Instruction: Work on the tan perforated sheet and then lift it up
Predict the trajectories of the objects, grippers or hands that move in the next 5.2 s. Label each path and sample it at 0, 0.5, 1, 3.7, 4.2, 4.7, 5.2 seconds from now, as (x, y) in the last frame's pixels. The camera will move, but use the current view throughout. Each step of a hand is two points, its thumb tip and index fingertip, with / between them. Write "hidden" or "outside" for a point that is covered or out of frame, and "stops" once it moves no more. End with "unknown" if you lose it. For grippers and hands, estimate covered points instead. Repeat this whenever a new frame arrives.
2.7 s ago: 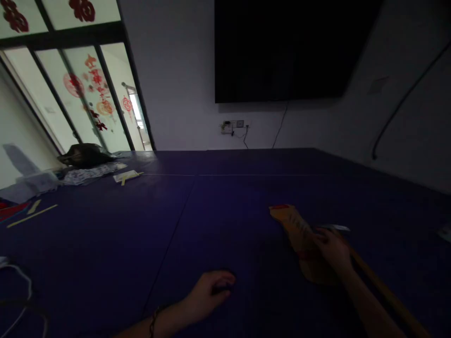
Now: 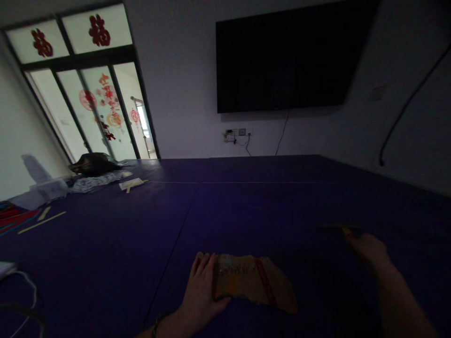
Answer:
tan perforated sheet with red stripes: (248, 281) (243, 280) (243, 280) (243, 280) (243, 280) (237, 278) (233, 268)
hammer with wooden handle: (365, 252) (293, 252) (226, 287) (164, 247) (164, 247) (162, 251) (162, 251)
bunch of small metal nails: (237, 271) hidden hidden (236, 271) (236, 271) (236, 272) (235, 260)
left hand: (225, 300)/(218, 257) (230, 324)/(225, 270) (209, 323)/(214, 282) (170, 244)/(166, 246) (172, 239)/(167, 233) (216, 310)/(217, 273) (213, 288)/(214, 265)
right hand: (344, 230)/(351, 240) (288, 212)/(293, 214) (229, 269)/(232, 254) (321, 270)/(316, 271) (302, 280)/(298, 268) (276, 304)/(261, 275) (268, 290)/(256, 270)

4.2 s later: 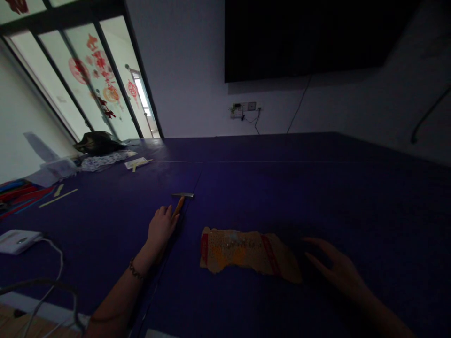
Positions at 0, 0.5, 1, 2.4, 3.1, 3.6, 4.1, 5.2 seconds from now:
tan perforated sheet with red stripes: (247, 253) (242, 252) (238, 243) (242, 243) stops
bunch of small metal nails: (240, 245) (240, 245) (239, 235) stops
left hand: (179, 216)/(174, 210) (221, 276)/(223, 246) (219, 258)/(219, 239) (224, 232)/(227, 237) (222, 225)/(227, 229) (227, 237)/(233, 235) (233, 234)/(232, 241) (227, 229)/(226, 229)
right hand: (306, 255)/(302, 244) (278, 273)/(265, 249) (271, 262)/(260, 245) (253, 247)/(251, 235) (264, 230)/(264, 233) (259, 232)/(258, 233) (254, 237)/(251, 236) (253, 236)/(255, 232)

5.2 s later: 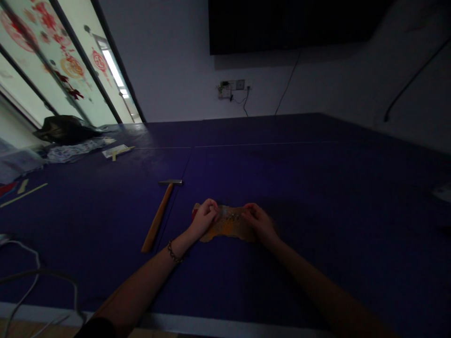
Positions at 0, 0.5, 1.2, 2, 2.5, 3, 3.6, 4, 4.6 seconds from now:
bunch of small metal nails: (232, 216) (231, 217) (231, 217) hidden hidden hidden (207, 214) (215, 216) hidden
left hand: (218, 211)/(217, 211) (230, 222)/(229, 220) (228, 222)/(232, 226) (211, 201)/(212, 206) (208, 202)/(206, 206) (208, 201)/(208, 205) (207, 203)/(209, 204) (218, 208)/(216, 209) (219, 208)/(212, 214)
right hand: (242, 215)/(245, 211) (238, 219)/(239, 216) (237, 219)/(238, 219) (254, 205)/(259, 214) (255, 205)/(257, 212) (253, 204)/(257, 213) (253, 204)/(255, 212) (241, 214)/(243, 213) (233, 219)/(232, 218)

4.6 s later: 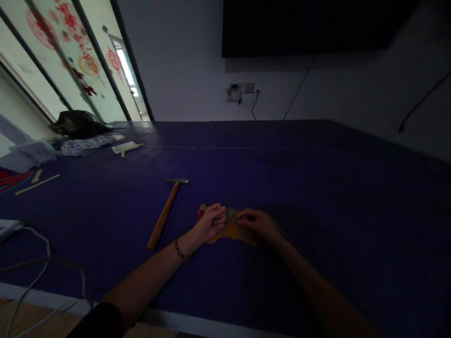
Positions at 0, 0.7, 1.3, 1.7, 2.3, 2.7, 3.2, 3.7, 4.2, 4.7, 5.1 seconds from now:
bunch of small metal nails: hidden hidden hidden hidden (229, 229) (229, 230) (233, 235) (236, 241) (239, 234) (239, 229) (237, 233)
left hand: (225, 209)/(217, 215) (237, 224)/(236, 218) (225, 208)/(223, 211) (216, 206)/(215, 210) (225, 216)/(229, 218) (225, 221)/(227, 220) (231, 228)/(236, 228) (237, 225)/(242, 226) (244, 235)/(243, 240) (239, 231)/(242, 236) (240, 230)/(242, 235)
right hand: (238, 221)/(237, 220) (262, 201)/(263, 209) (243, 214)/(243, 215) (249, 208)/(250, 211) (241, 216)/(242, 220) (232, 225)/(234, 229) (226, 240)/(232, 240) (235, 237)/(236, 239) (237, 225)/(243, 229) (240, 216)/(241, 222) (237, 223)/(237, 231)

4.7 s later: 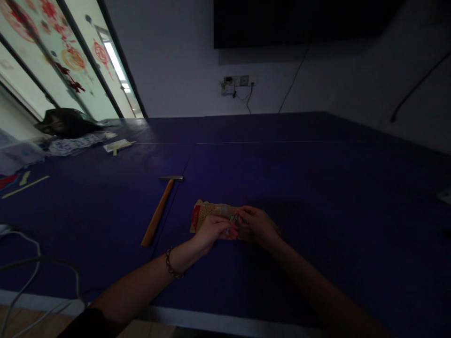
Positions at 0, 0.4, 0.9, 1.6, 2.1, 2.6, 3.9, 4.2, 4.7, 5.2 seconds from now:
bunch of small metal nails: (234, 223) (232, 228) (233, 224) (232, 225) (232, 225) (231, 226) (231, 237) (230, 239) (231, 239) (156, 201)
left hand: (234, 226)/(237, 231) (235, 224)/(238, 230) (232, 222)/(234, 228) (234, 223)/(233, 230) (237, 225)/(235, 232) (235, 230)/(235, 235) (236, 233)/(234, 231) (238, 234)/(238, 234) (240, 234)/(237, 238) (161, 205)/(161, 211)
right hand: (235, 211)/(236, 217) (232, 218)/(232, 225) (241, 206)/(235, 212) (228, 222)/(226, 211) (228, 228)/(224, 209) (225, 237)/(227, 207) (228, 222)/(226, 224) (229, 226)/(231, 229) (230, 226)/(231, 227) (240, 205)/(236, 213)

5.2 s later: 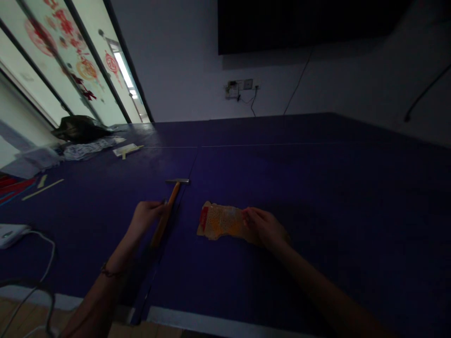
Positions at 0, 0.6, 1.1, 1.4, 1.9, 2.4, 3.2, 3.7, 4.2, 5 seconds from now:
tan perforated sheet with red stripes: (239, 223) (239, 223) (239, 223) (239, 223) (239, 223) (239, 223) (237, 222) (238, 225) (241, 241) (179, 226)
bunch of small metal nails: (163, 204) hidden hidden hidden hidden hidden (158, 221) stops
left hand: (168, 207)/(168, 214) (158, 220)/(156, 225) (158, 218)/(157, 221) (158, 218)/(159, 218) (168, 226)/(158, 230) (168, 229)/(161, 231) (207, 259)/(204, 243) (225, 242)/(228, 239) (233, 245)/(228, 237) (175, 221)/(176, 219)
right hand: (246, 208)/(242, 216) (239, 217)/(237, 224) (237, 222)/(235, 228) (238, 222)/(235, 229) (237, 222)/(235, 230) (235, 222)/(233, 229) (240, 217)/(237, 209) (238, 224)/(239, 216) (236, 228)/(233, 214) (229, 229)/(229, 224)

